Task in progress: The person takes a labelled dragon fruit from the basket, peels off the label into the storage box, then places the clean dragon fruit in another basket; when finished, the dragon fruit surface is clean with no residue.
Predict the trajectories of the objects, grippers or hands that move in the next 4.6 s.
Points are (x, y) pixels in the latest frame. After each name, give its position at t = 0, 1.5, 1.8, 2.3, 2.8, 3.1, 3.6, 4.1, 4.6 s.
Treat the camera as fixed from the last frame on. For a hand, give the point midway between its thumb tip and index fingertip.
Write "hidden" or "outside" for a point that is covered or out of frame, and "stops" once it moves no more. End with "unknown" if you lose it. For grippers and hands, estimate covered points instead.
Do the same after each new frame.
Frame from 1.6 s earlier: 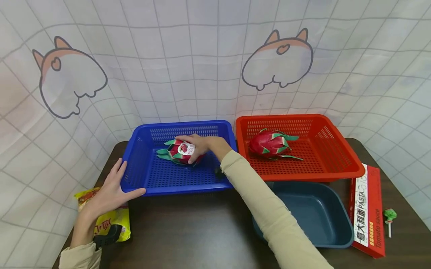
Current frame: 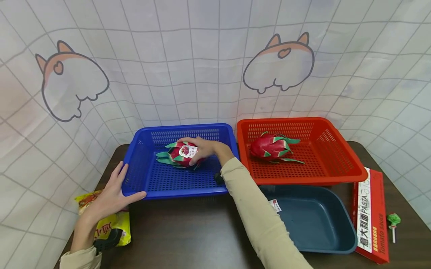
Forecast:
red dragon fruit with green tips: (184, 155) (184, 153) (185, 151) (180, 144) (173, 140) (171, 175) (203, 246) (208, 231) (205, 224)
white printed fruit label: (189, 152) (188, 150) (188, 147) (184, 141) (182, 140) (187, 175) (218, 243) (216, 228) (211, 219)
right hand: (185, 152) (185, 151) (186, 148) (181, 141) (176, 140) (178, 173) (205, 236) (209, 224) (206, 218)

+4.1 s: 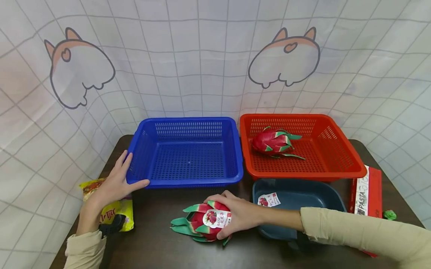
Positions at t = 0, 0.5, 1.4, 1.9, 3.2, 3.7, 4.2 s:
white printed fruit label: (217, 218) (212, 209) (216, 210) (218, 211) (216, 210) (219, 209) (220, 204)
right hand: (210, 214) (207, 208) (212, 207) (215, 208) (219, 201) (223, 201) (222, 197)

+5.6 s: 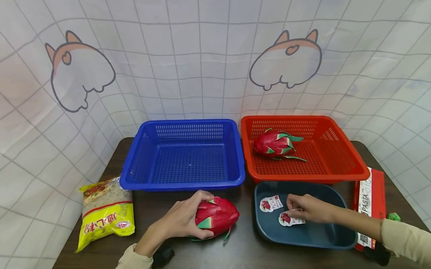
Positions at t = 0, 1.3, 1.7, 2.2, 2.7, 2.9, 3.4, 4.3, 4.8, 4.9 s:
right hand: (285, 210) (283, 212) (286, 214) (314, 178) (373, 156) (359, 158) (350, 163) (345, 162) stops

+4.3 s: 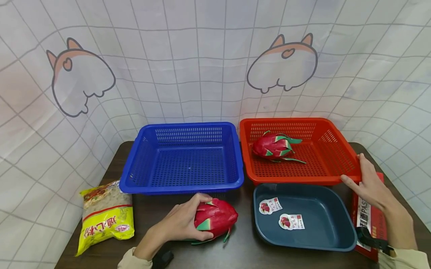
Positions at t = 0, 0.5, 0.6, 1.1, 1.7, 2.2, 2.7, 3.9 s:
red dragon fruit with green tips: (213, 219) (214, 220) (215, 221) (213, 209) (254, 179) (292, 153) (308, 150) (299, 163)
left hand: (213, 213) (214, 214) (214, 216) (212, 206) (254, 178) (291, 151) (309, 149) (300, 160)

